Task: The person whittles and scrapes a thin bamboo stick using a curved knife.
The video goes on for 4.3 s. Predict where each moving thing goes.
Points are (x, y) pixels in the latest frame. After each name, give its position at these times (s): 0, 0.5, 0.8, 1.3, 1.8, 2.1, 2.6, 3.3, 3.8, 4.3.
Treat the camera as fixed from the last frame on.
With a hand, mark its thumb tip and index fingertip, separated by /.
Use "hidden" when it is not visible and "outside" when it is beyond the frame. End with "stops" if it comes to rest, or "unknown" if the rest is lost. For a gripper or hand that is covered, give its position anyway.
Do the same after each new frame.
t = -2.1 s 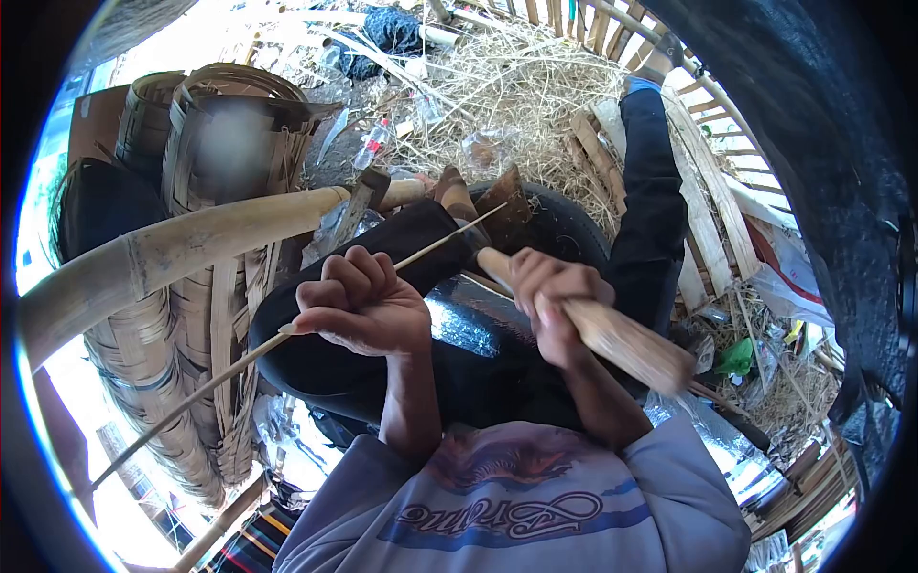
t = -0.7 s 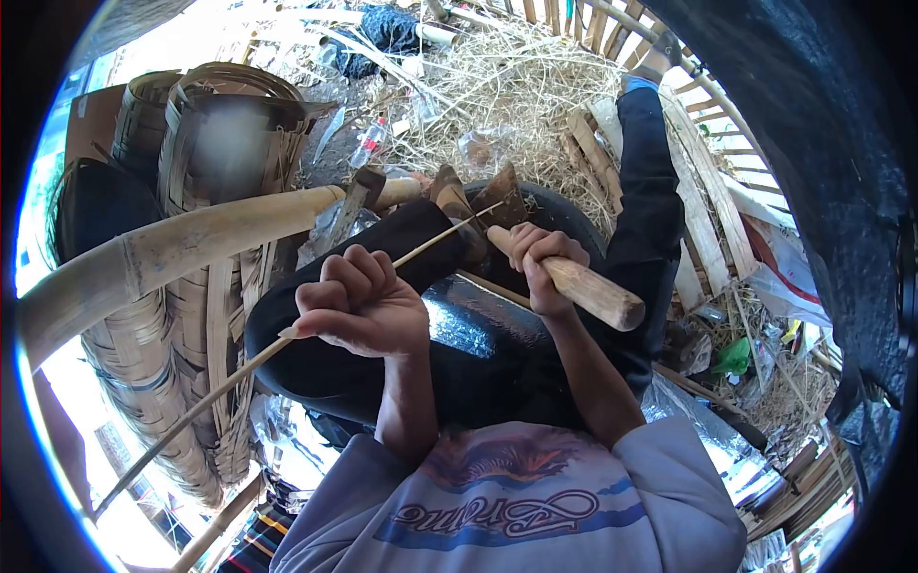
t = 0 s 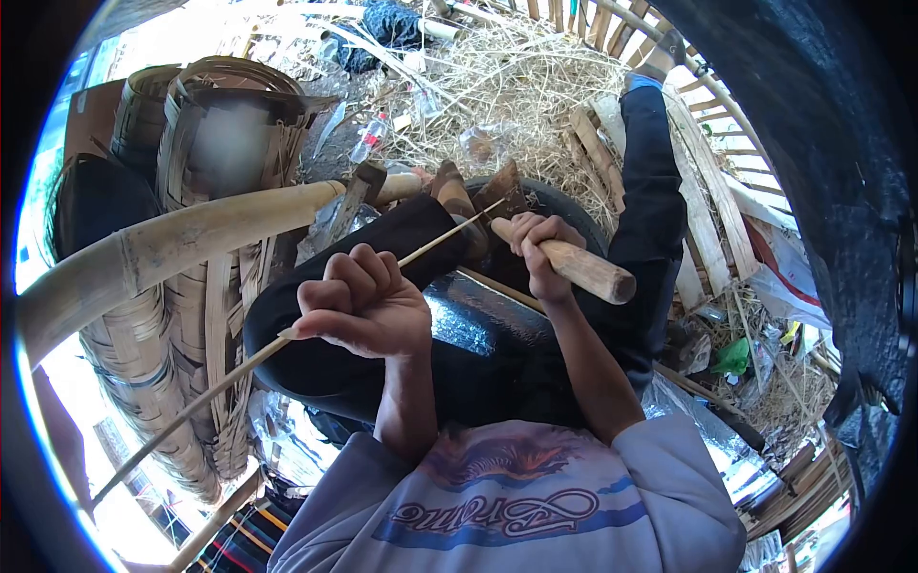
thin bamboo stick: (283, 340) (287, 339) (286, 341) (284, 344) (273, 345) (266, 346) (284, 216) (292, 264) (293, 114) outside
curved knife with wooden handle: (538, 248) (548, 215) (542, 210) (548, 225) (538, 207) (537, 223) (570, 222) (570, 246) (550, 273) (562, 267)
right hand: (525, 234)/(533, 239) (530, 208)/(538, 213) (522, 201)/(529, 208) (535, 215)/(542, 222) (529, 199)/(536, 204) (525, 211)/(531, 215) (585, 199)/(588, 205) (552, 241)/(554, 230) (510, 279)/(518, 280) (515, 278)/(526, 282)

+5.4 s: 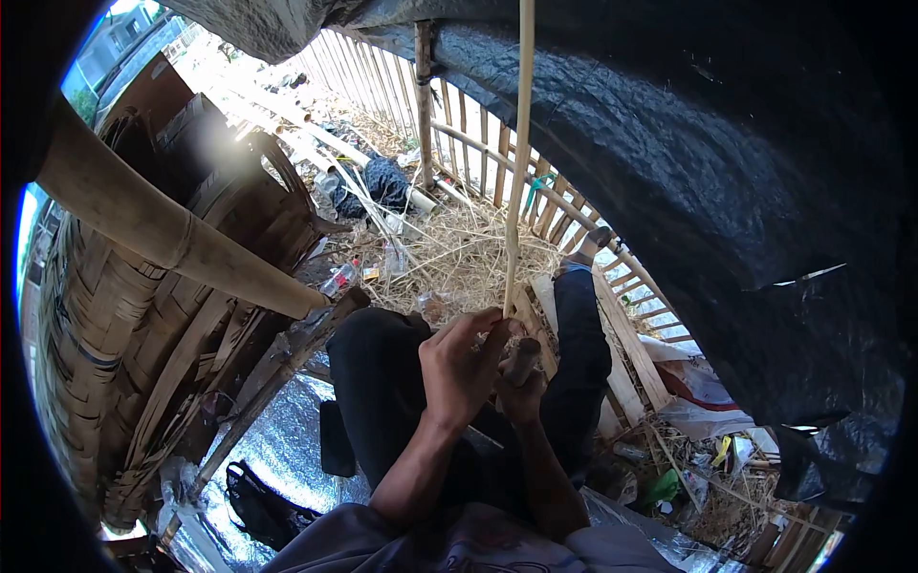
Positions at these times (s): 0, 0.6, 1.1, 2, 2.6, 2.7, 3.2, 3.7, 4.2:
thin bamboo stick: (519, 172) (514, 168) (419, 224) (362, 367) (294, 319) (277, 330) (221, 290) (266, 212) (279, 220)
curved knife with wooden handle: (521, 364) (523, 351) (527, 379) (546, 379) (553, 379) (553, 380) (552, 367) (572, 206) (526, 185)
left hand: (506, 327)/(498, 316) (508, 335)/(503, 323) (453, 308)/(448, 299) (365, 303)/(389, 289) (126, 302)/(185, 317) (78, 317)/(142, 326) (79, 265)/(157, 213) (173, 150)/(272, 29) (182, 147)/(336, 37)
right hand: (491, 364)/(496, 370) (493, 353)/(498, 354) (508, 359)/(515, 354) (543, 357)/(550, 355) (549, 354)/(553, 354) (551, 355)/(555, 355) (606, 343)/(601, 321) unknown

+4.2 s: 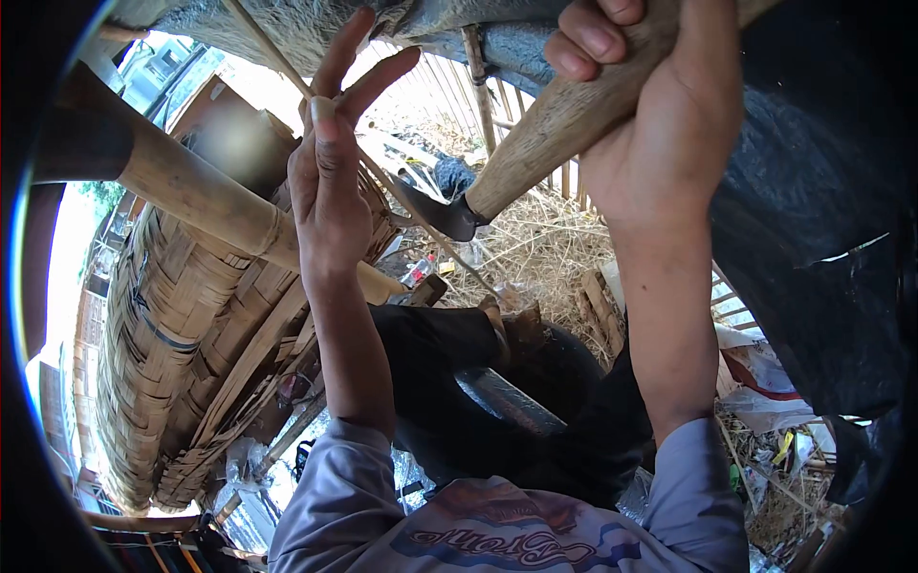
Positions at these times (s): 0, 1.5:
thin bamboo stick: (382, 178) (426, 228)
curved knife with wooden handle: (542, 140) (552, 212)
left hand: (316, 128)/(406, 58) (285, 133)/(372, 115)

